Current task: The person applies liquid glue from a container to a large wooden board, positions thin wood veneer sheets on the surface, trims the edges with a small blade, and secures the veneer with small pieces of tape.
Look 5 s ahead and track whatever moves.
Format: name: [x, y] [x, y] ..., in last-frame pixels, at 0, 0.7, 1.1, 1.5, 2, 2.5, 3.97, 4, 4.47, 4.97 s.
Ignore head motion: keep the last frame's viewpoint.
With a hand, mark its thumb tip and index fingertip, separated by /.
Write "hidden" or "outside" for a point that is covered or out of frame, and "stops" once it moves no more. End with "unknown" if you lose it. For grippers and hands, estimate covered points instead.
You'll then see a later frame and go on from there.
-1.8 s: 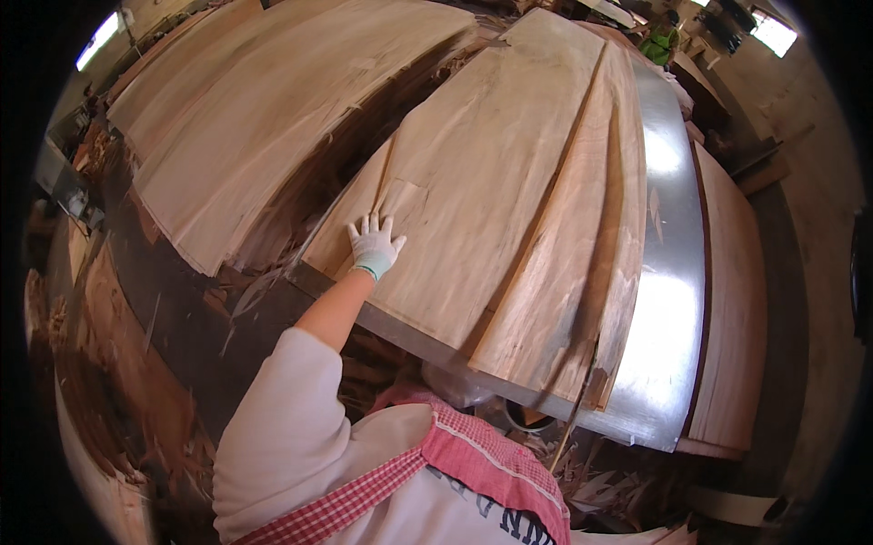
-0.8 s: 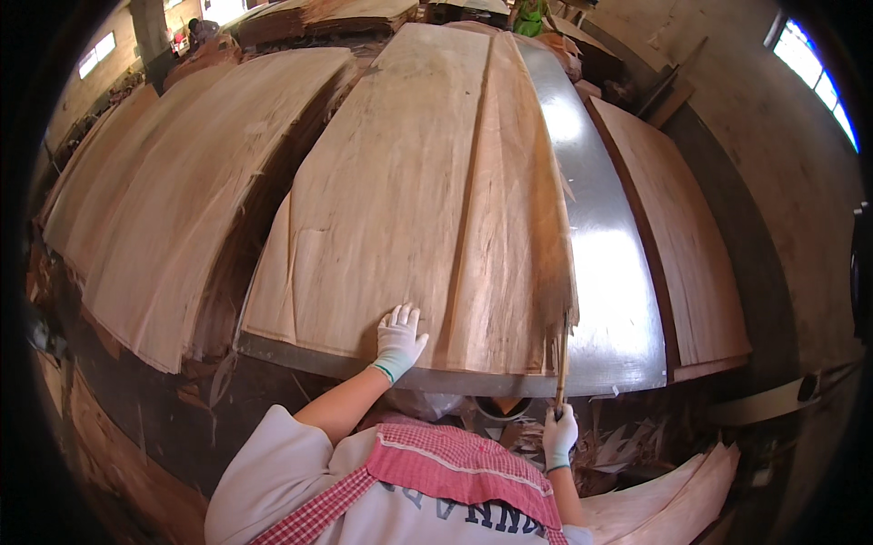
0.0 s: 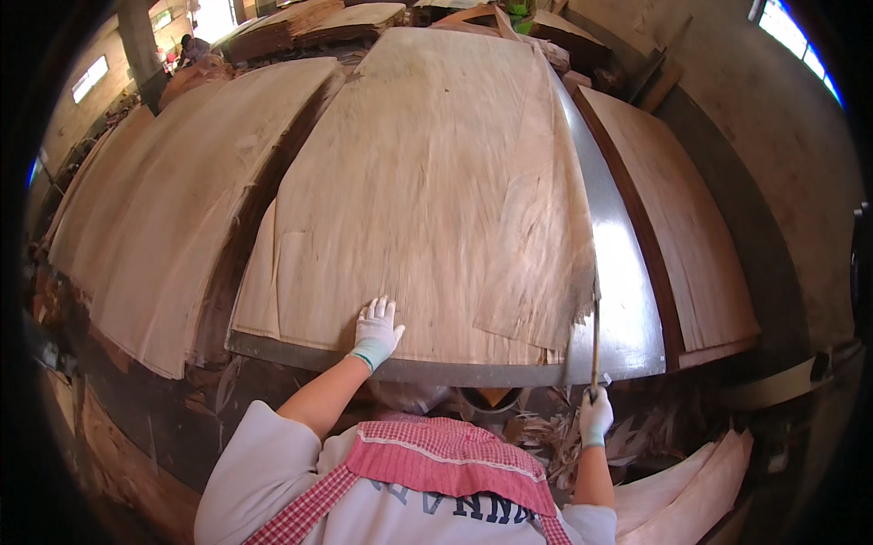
large pale veneer sheet: [443, 198] [471, 217] [454, 203] stops
long thin bamboo stick: [596, 279] [648, 275] [554, 249] [441, 250] [373, 223] stops
small black knife: hidden hidden hidden [465, 382] hidden hidden outside outside outside outside
long pinkish veneer strip: hidden hidden hidden hidden hidden hidden outside outside outside [641, 544]
left hand: [402, 327]/[391, 301] [391, 324]/[380, 297] [403, 326]/[393, 301] [434, 346]/[436, 355] [406, 326]/[401, 316] [299, 413]/[304, 310] [499, 498]/[506, 488] [502, 501]/[509, 491] [527, 537]/[532, 531] [536, 531]/[536, 523]
right hand: [589, 397]/[596, 396] [660, 438]/[665, 436] [541, 384]/[540, 392] [453, 383]/[450, 384] [459, 440]/[444, 431] [564, 434]/[563, 412] outside outside outside outside

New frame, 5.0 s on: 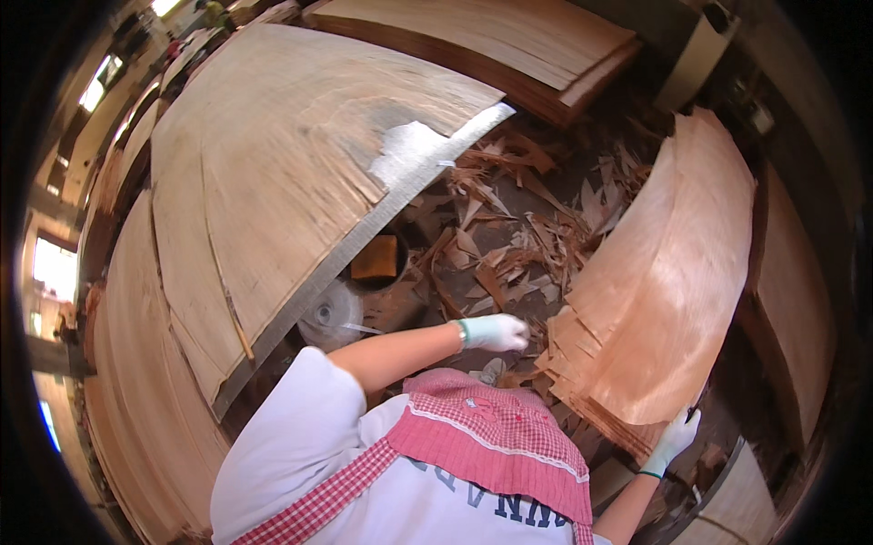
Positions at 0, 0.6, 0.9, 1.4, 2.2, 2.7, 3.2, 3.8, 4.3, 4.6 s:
small black knife: [693, 410] [613, 307] hidden hidden [422, 119] [472, 190] [461, 119] [464, 125] [450, 124] [417, 159]
long pinkish veneer strip: [675, 279] [628, 225] [648, 208] [536, 130] [352, 125] [357, 134] [358, 120] [363, 122] [357, 119] [351, 115]
left hand: [524, 346]/[526, 339] [559, 210]/[559, 207] [514, 220]/[542, 191] [346, 249]/[353, 231] [346, 173]/[352, 174] [347, 197]/[352, 195] [346, 166]/[341, 170] [346, 166]/[338, 169] [346, 158]/[351, 149] [329, 123]/[333, 114]
right hand: [689, 406]/[690, 406] [603, 300]/[598, 297] [652, 240]/[641, 235] [624, 49]/[613, 43] [421, 121]/[424, 119] [458, 198]/[461, 199] [452, 126]/[460, 125] [456, 133]/[464, 133] [446, 125]/[448, 134] [412, 160]/[414, 170]

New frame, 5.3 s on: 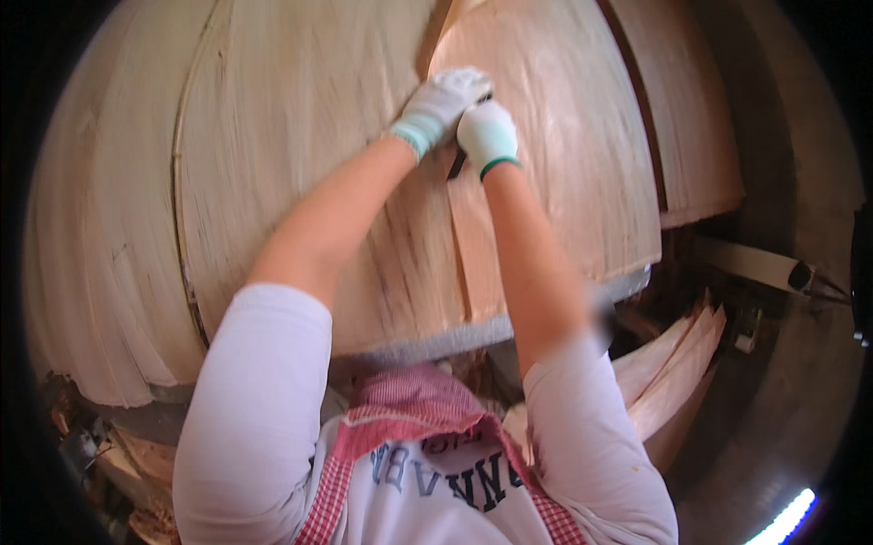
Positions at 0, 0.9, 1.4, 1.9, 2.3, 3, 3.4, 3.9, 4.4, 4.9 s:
small black knife: [467, 143] [578, 245] [488, 98] [497, 103] [486, 98] [587, 214] [563, 231] [529, 255] [519, 259] [556, 250]
long pinkish veneer strip: [511, 95] [511, 95] [511, 95] [511, 95] [511, 95] [511, 95] [511, 95] [494, 61] [315, 5] [364, 80]
left hand: [477, 106]/[488, 85] [477, 105]/[478, 57] [477, 115]/[479, 53] [462, 97]/[478, 50] [471, 112]/[482, 71] [463, 107]/[475, 71] [462, 111]/[472, 75] [436, 36]/[411, 26] [177, 21]/[170, 1] [492, 220]/[497, 209]
right hand: [469, 115]/[469, 123] [565, 264]/[566, 259] [496, 106]/[509, 108] [503, 112]/[514, 114] [494, 107]/[505, 108] [586, 227]/[593, 229] [603, 307]/[604, 303] [532, 268]/[542, 260] [524, 272]/[531, 265] [555, 262]/[558, 256]

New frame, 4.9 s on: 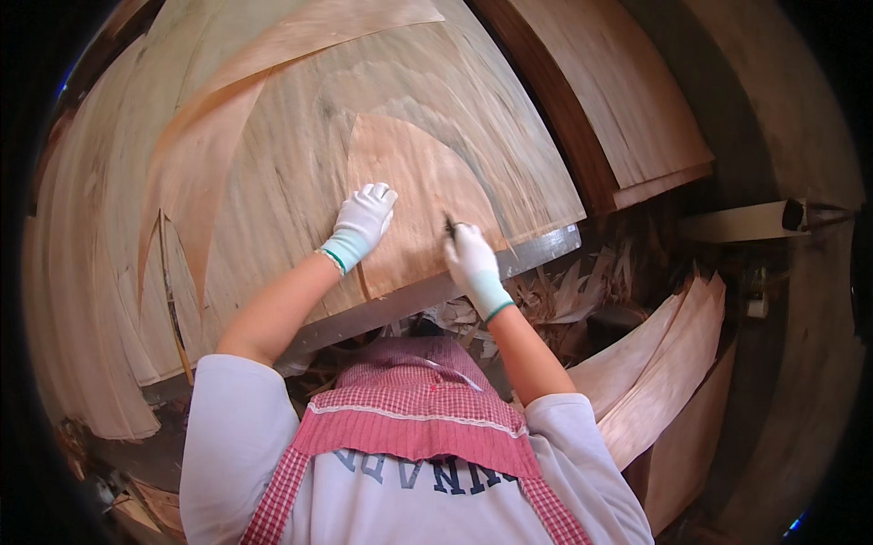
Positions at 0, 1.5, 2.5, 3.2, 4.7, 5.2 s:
small black knife: [450, 229] [505, 279] [444, 308] hidden [404, 105] [451, 147]
left hand: [388, 214]/[390, 203] [386, 208]/[389, 199] [364, 316]/[359, 314] [336, 359]/[332, 356] [370, 135]/[365, 117] [450, 181]/[445, 155]
right hand: [449, 239]/[456, 235] [485, 287]/[484, 291] [426, 308]/[424, 313] [352, 355]/[328, 339] [394, 113]/[403, 114] [450, 153]/[454, 147]

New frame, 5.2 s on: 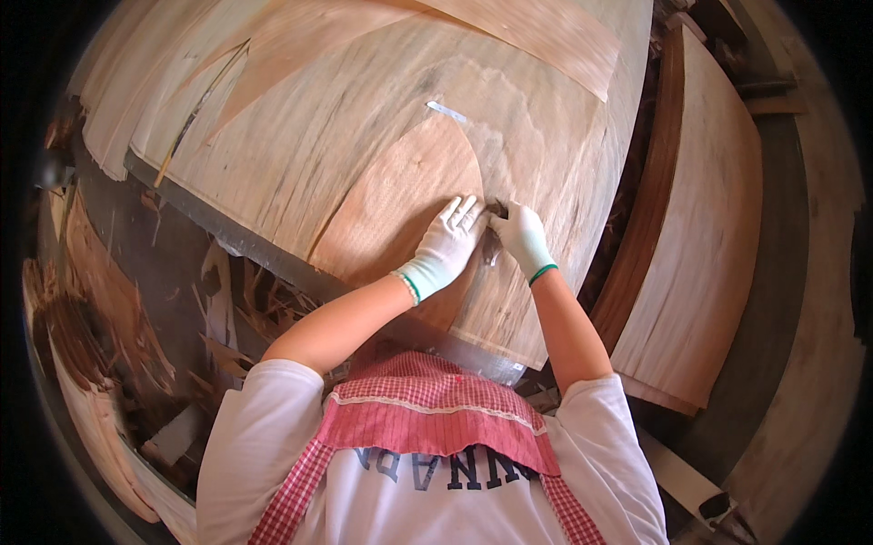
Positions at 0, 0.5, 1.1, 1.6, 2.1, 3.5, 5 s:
small black knife: [496, 210] [560, 313] [488, 290] [496, 295] [501, 305] [344, 267] [334, 301]
small white tape piece: hidden hidden [446, 324] [456, 323] hidden [385, 326] [385, 326]
left hand: [467, 235]/[486, 211] [451, 295]/[453, 278] [458, 296]/[454, 283] [445, 306]/[461, 284] [465, 315]/[472, 290] [243, 358]/[243, 349] [244, 235]/[253, 216]
right hand: [489, 214]/[500, 211] [544, 309]/[542, 311] [467, 290]/[474, 293] [478, 296]/[487, 295] [484, 302]/[488, 302] [325, 275]/[337, 277] [343, 282]/[337, 281]

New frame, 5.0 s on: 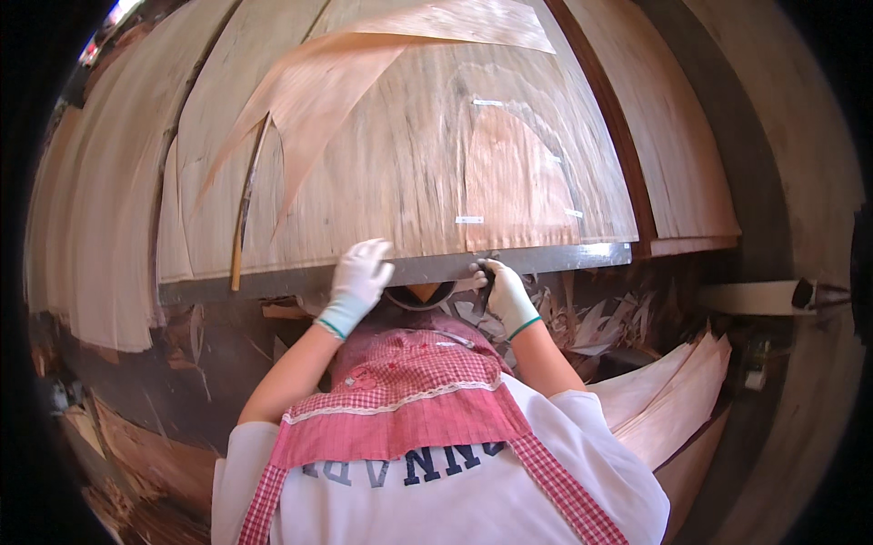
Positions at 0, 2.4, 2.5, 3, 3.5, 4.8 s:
large pale veneer sheet: [396, 123] [444, 109] [429, 108] [439, 100] [428, 94] [412, 76]
small black knife: [487, 279] hidden hidden [632, 295] [646, 148] [545, 105]
arch-shaped pinkish veneer patch: [514, 184] [531, 170] [528, 166] [536, 171] [519, 156] [522, 95]
narrow veneer scrap: hidden [519, 274] [514, 275] [545, 317] hidden hidden
left hand: [389, 265]/[387, 245] [428, 197]/[429, 191] [418, 199]/[419, 193] [433, 205]/[435, 197] [423, 255]/[426, 225] [515, 108]/[515, 97]
right hand: [485, 260]/[481, 262] [552, 196]/[554, 183] [531, 190]/[534, 179] [624, 289]/[620, 291] [634, 134]/[631, 137] [531, 111]/[547, 94]

